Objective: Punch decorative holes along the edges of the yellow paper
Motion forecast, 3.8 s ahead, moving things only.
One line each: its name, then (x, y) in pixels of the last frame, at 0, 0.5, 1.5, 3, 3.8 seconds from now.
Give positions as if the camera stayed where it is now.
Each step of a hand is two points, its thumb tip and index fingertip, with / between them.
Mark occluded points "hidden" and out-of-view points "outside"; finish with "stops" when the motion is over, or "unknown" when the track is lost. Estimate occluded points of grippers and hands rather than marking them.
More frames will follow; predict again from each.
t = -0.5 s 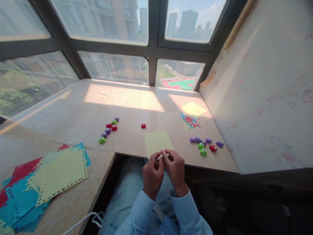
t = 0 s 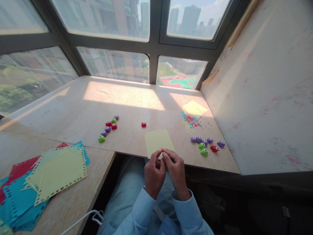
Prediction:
left hand: (164, 158)/(163, 151) (157, 152)/(152, 149) (160, 151)/(153, 152) (145, 154)/(144, 153) (148, 156)/(145, 155)
right hand: (164, 153)/(161, 151) (161, 154)/(157, 150) (164, 153)/(161, 152) (173, 149)/(172, 150) (194, 126)/(197, 125)

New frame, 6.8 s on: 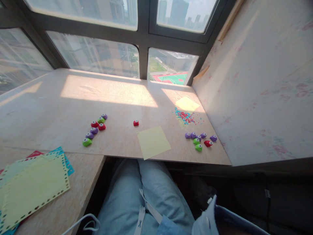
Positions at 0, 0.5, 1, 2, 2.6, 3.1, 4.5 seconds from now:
yellow square paper sheet: (154, 142) (154, 142) (154, 142) (154, 142) (154, 142) (152, 142) (159, 134)

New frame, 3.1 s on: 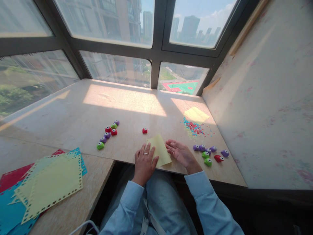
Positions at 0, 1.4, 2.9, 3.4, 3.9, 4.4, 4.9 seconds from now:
yellow square paper sheet: (159, 151) (167, 144) (165, 147) (164, 149) (165, 149) (166, 151) (169, 157)
small red craft punch: (145, 131) (145, 132) (148, 139) (150, 138) stops
left hand: (156, 156)/(155, 148) (145, 134)/(147, 129) (147, 139)/(150, 136) stops

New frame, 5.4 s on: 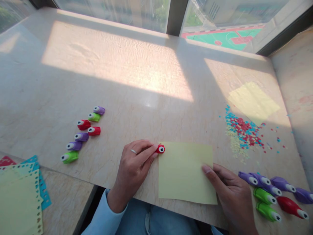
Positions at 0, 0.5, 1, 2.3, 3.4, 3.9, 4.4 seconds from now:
yellow square paper sheet: (186, 172) (186, 171) (185, 170) (180, 170) stops
left hand: (154, 154)/(159, 147) (154, 154)/(158, 147) (154, 154)/(159, 147) (155, 153)/(158, 147) (162, 142)/(146, 154) (168, 147)/(155, 153) (170, 144)/(152, 154)
right hand: (203, 169)/(200, 167) (203, 169)/(199, 165) (202, 169)/(198, 163) (188, 177)/(187, 161) (213, 171)/(209, 161) (215, 171)/(207, 162) (216, 173)/(207, 164)

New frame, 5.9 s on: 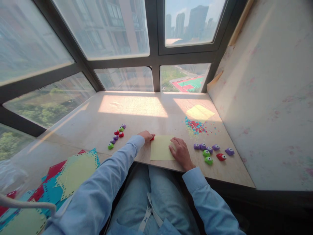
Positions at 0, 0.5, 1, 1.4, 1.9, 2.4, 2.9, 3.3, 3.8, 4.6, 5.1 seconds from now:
small red craft punch: hidden (153, 138) (151, 138) (150, 138) (152, 136) (151, 136) (151, 136) (151, 137) (152, 138) (152, 135) (149, 133)
right hand: (171, 146)/(169, 141) (172, 146)/(170, 141) (171, 146)/(170, 143) (171, 145)/(170, 144) (168, 147)/(167, 142) (168, 147)/(167, 142) (168, 147)/(167, 142) (168, 147)/(167, 141) (154, 159)/(155, 148) (155, 162)/(156, 151) (158, 163)/(159, 152)

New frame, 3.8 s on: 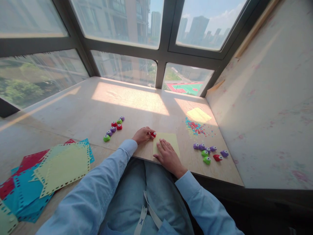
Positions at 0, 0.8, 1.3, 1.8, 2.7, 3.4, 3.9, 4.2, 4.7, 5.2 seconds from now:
small red craft punch: (153, 134) (153, 131) (150, 129) stops
left hand: (152, 137)/(156, 134) (152, 133)/(156, 132) (150, 130)/(152, 126) (158, 136)/(158, 137) (156, 138)/(158, 138) (157, 139)/(159, 134) (158, 139)/(159, 139) stops
right hand: (155, 155)/(156, 144) (156, 158)/(156, 147) (159, 160)/(160, 149) (163, 157)/(164, 147) (163, 156)/(164, 147) unknown

